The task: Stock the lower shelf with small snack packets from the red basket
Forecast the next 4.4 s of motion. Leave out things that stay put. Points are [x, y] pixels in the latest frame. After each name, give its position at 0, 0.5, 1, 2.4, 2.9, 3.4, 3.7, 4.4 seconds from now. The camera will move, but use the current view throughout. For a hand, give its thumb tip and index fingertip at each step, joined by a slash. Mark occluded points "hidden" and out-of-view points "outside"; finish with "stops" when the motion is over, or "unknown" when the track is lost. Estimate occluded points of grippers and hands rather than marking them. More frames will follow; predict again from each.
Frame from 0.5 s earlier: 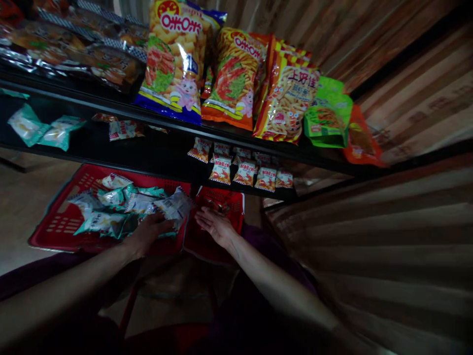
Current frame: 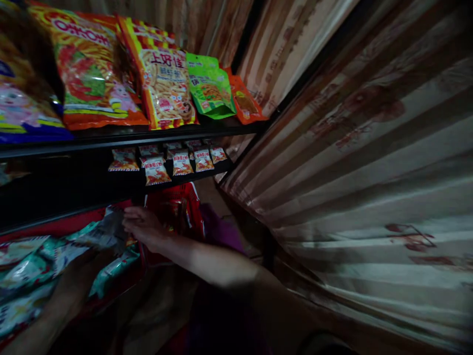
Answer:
small white and orange snack packet: [106, 229] [102, 227] [105, 222] [92, 242] [87, 241] [85, 240] [89, 234] [88, 231]
right hand: [116, 222]/[122, 213] [108, 229]/[116, 222] [108, 237]/[101, 232] [113, 242]/[116, 240] [105, 241]/[119, 233] [105, 244]/[116, 235] [112, 239]/[122, 230] [110, 242]/[119, 233]

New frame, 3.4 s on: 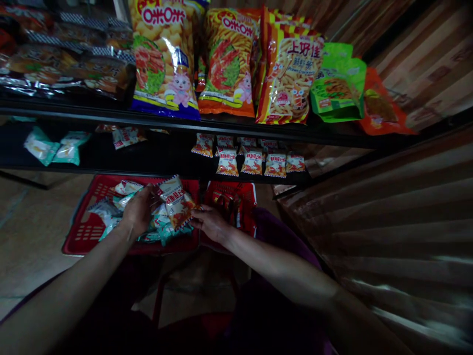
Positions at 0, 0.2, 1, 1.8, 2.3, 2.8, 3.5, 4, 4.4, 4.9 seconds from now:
small white and orange snack packet: [177, 201] [180, 198] [180, 195] [191, 206] [191, 207] [195, 206] [183, 207] [178, 211] [188, 190] [202, 156]
right hand: [190, 211]/[195, 207] [193, 209]/[199, 205] [192, 211]/[197, 206] [203, 187]/[202, 187] [204, 186]/[204, 187] [203, 187]/[203, 188] [186, 205]/[185, 204] [182, 219]/[185, 216] [191, 196]/[194, 193] [202, 165]/[212, 156]

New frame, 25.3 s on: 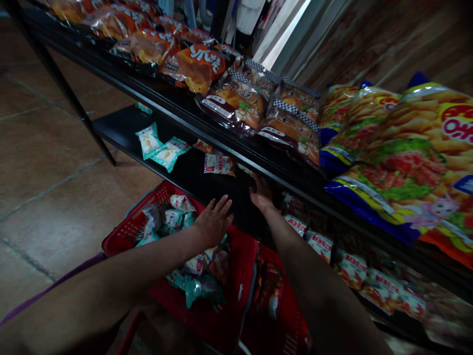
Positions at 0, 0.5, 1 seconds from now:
right hand: [250, 188]/[250, 179] [234, 213]/[231, 208] [225, 252]/[218, 251]

